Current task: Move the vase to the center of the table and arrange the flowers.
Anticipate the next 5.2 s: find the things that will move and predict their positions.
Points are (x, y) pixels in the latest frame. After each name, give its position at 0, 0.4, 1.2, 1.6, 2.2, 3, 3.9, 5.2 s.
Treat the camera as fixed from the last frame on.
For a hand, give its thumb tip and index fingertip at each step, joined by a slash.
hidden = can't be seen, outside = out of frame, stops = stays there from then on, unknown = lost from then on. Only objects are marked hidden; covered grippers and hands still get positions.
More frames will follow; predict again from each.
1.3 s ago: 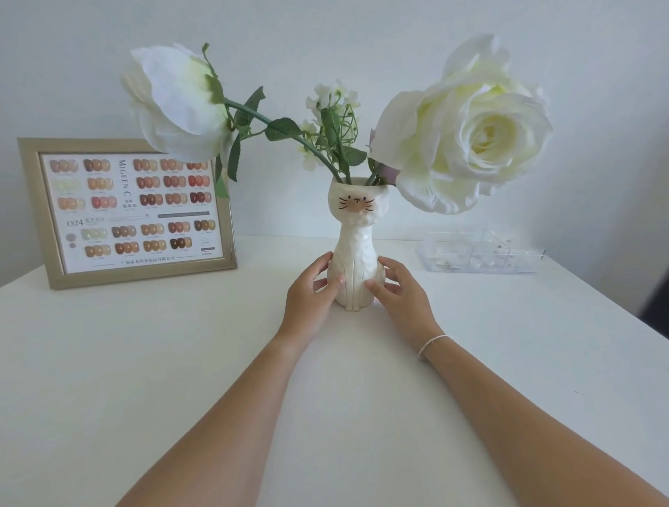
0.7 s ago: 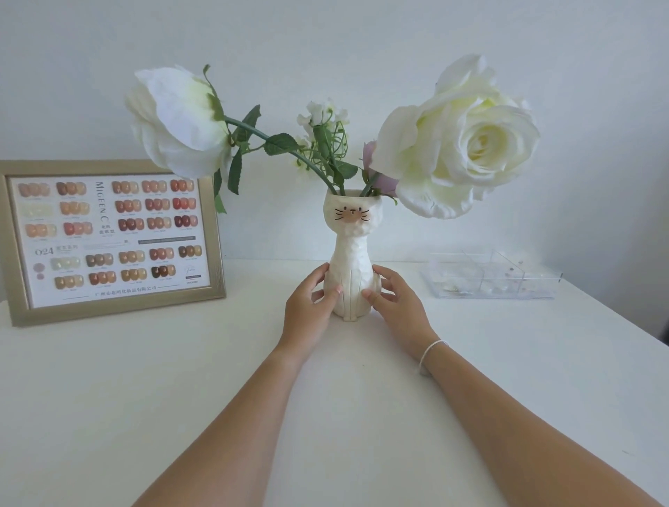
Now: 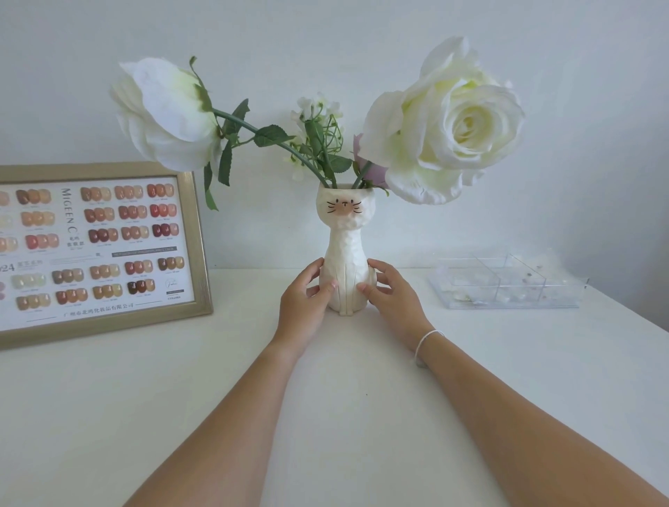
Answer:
half-open white rose with leafy stem: (167, 114) (167, 115) (168, 114) (168, 114) (178, 83) (275, 138) (278, 139) (278, 133)
large open white rose: (444, 130) (448, 130) (439, 139) (439, 139) (418, 132) (365, 171) stops
small cream rose with dark leaf: hidden hidden hidden hidden (485, 33) (485, 33) (485, 33) (441, 31)
left hand: (334, 280)/(332, 259) (334, 280)/(329, 258) (315, 293)/(302, 267) (276, 198)/(251, 172) (193, 102)/(156, 78) (277, 188)/(251, 155) (311, 179)/(314, 151) (322, 159)/(326, 132)
right hand: (359, 282)/(365, 260) (359, 283)/(365, 260) (379, 293)/(392, 269) (416, 216)/(497, 170) (419, 134)/(481, 52) (470, 162)/(463, 151) (485, 166)/(452, 163) (455, 146)/(422, 140)

